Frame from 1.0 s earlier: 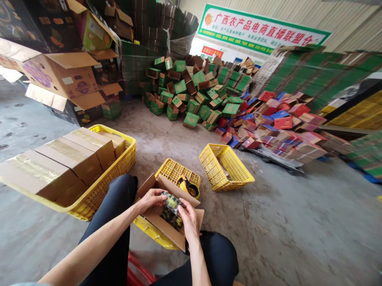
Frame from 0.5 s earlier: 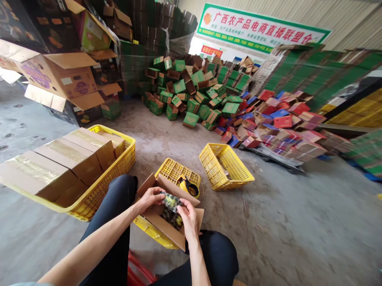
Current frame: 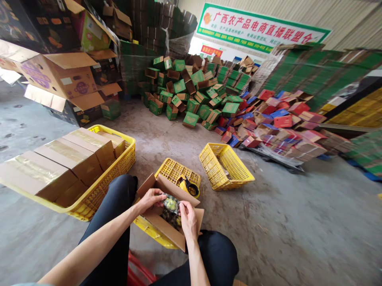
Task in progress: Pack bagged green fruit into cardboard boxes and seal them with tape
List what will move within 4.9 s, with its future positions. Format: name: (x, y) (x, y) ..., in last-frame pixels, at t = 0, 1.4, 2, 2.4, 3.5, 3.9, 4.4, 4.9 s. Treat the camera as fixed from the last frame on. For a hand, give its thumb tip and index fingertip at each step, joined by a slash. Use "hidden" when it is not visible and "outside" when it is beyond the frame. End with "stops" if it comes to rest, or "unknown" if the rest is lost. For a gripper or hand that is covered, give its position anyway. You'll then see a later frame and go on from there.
left hand: (167, 196)/(164, 198) (167, 196)/(166, 195) (167, 197)/(164, 197) (166, 197)/(164, 197) (168, 206)/(169, 195) (168, 207)/(171, 190) (169, 199)/(169, 197) (168, 204)/(167, 197)
right hand: (181, 203)/(179, 203) (179, 207)/(178, 201) (179, 206)/(179, 203) (180, 207)/(178, 209) (180, 202)/(180, 197) (175, 207)/(177, 198) (175, 212)/(176, 201) (176, 206)/(182, 194)

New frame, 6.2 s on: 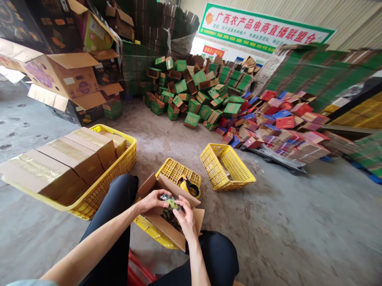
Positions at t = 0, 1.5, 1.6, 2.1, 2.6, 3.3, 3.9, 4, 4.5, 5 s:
left hand: (169, 206)/(171, 196) (169, 202)/(171, 199) (169, 202)/(171, 198) (169, 207)/(172, 202) (169, 205)/(172, 197) (169, 207)/(172, 192) (169, 206)/(170, 197) (169, 207)/(170, 197) (168, 206)/(170, 187) (169, 205)/(169, 197)
right hand: (175, 209)/(175, 203) (181, 207)/(181, 201) (181, 206)/(181, 201) (178, 207)/(176, 203) (176, 209)/(178, 200) (176, 209)/(179, 197) (177, 207)/(182, 196) (181, 204)/(181, 196) (178, 206)/(183, 195) (176, 210)/(180, 196)

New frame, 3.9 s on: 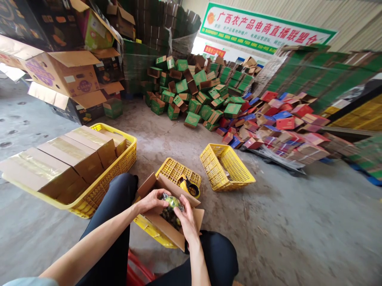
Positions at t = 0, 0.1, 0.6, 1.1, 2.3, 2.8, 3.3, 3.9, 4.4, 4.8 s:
left hand: (169, 205)/(170, 196) (169, 206)/(170, 196) (168, 205)/(170, 187) (169, 204)/(169, 196) (169, 205)/(172, 190) (168, 204)/(170, 190) (168, 208)/(172, 189) (168, 209)/(173, 191) (168, 200)/(169, 198) (168, 200)/(169, 194)
right hand: (177, 207)/(182, 195) (181, 203)/(181, 196) (178, 206)/(183, 195) (176, 209)/(180, 195) (176, 209)/(179, 201) (177, 207)/(180, 197) (170, 213)/(172, 202) (172, 212)/(175, 202) (173, 210)/(177, 198) (177, 205)/(178, 196)

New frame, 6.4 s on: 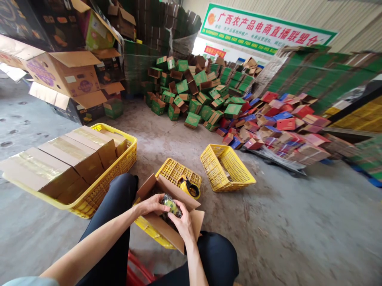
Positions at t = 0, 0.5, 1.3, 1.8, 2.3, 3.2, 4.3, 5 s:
left hand: (169, 210)/(171, 203) (169, 206)/(172, 200) (168, 205)/(170, 196) (161, 192)/(162, 191) (157, 201)/(160, 199) (166, 198)/(166, 198) (169, 194)/(165, 197) (170, 195)/(170, 189)
right hand: (170, 213)/(174, 201) (174, 207)/(176, 197) (173, 208)/(176, 199) (179, 205)/(181, 202) (181, 207)/(182, 205) (175, 206)/(174, 200) (177, 202)/(174, 202) (179, 206)/(185, 195)

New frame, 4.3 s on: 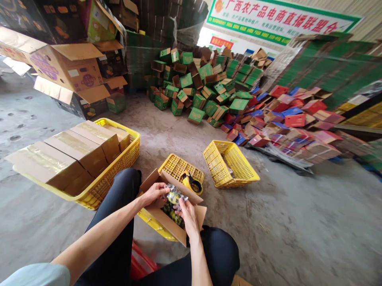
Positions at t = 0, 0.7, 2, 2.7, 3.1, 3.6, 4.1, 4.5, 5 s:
left hand: (172, 189)/(168, 192) (173, 190)/(173, 184) (176, 201)/(177, 200) (172, 186)/(174, 186) (172, 201)/(178, 189) (175, 193)/(171, 201) (173, 189)/(167, 200) (172, 188)/(170, 198) (174, 198)/(175, 183)
right hand: (180, 198)/(177, 197) (182, 202)/(188, 191) (187, 199)/(184, 199) (182, 201)/(182, 196) (188, 197)/(183, 200) (185, 199)/(180, 200) (181, 201)/(180, 198) (181, 200)/(178, 203) (187, 200)/(184, 202)

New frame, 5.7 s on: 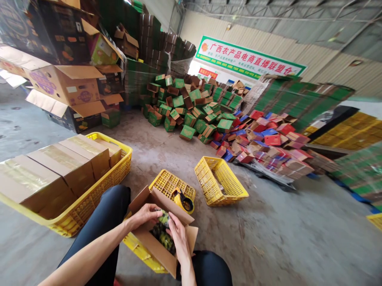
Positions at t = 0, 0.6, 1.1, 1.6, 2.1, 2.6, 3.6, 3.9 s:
left hand: (163, 213)/(162, 214) (161, 207)/(161, 217) (162, 209)/(163, 218) (164, 219)/(165, 220) (163, 211)/(160, 216) (163, 212)/(164, 205) (163, 215)/(166, 209) (163, 214)/(165, 215)
right hand: (170, 221)/(169, 212) (176, 217)/(171, 212) (179, 217)/(174, 219) (174, 217)/(169, 220) (174, 216)/(172, 216) (171, 219)/(175, 209) (169, 220)/(170, 215) (169, 218)/(168, 216)

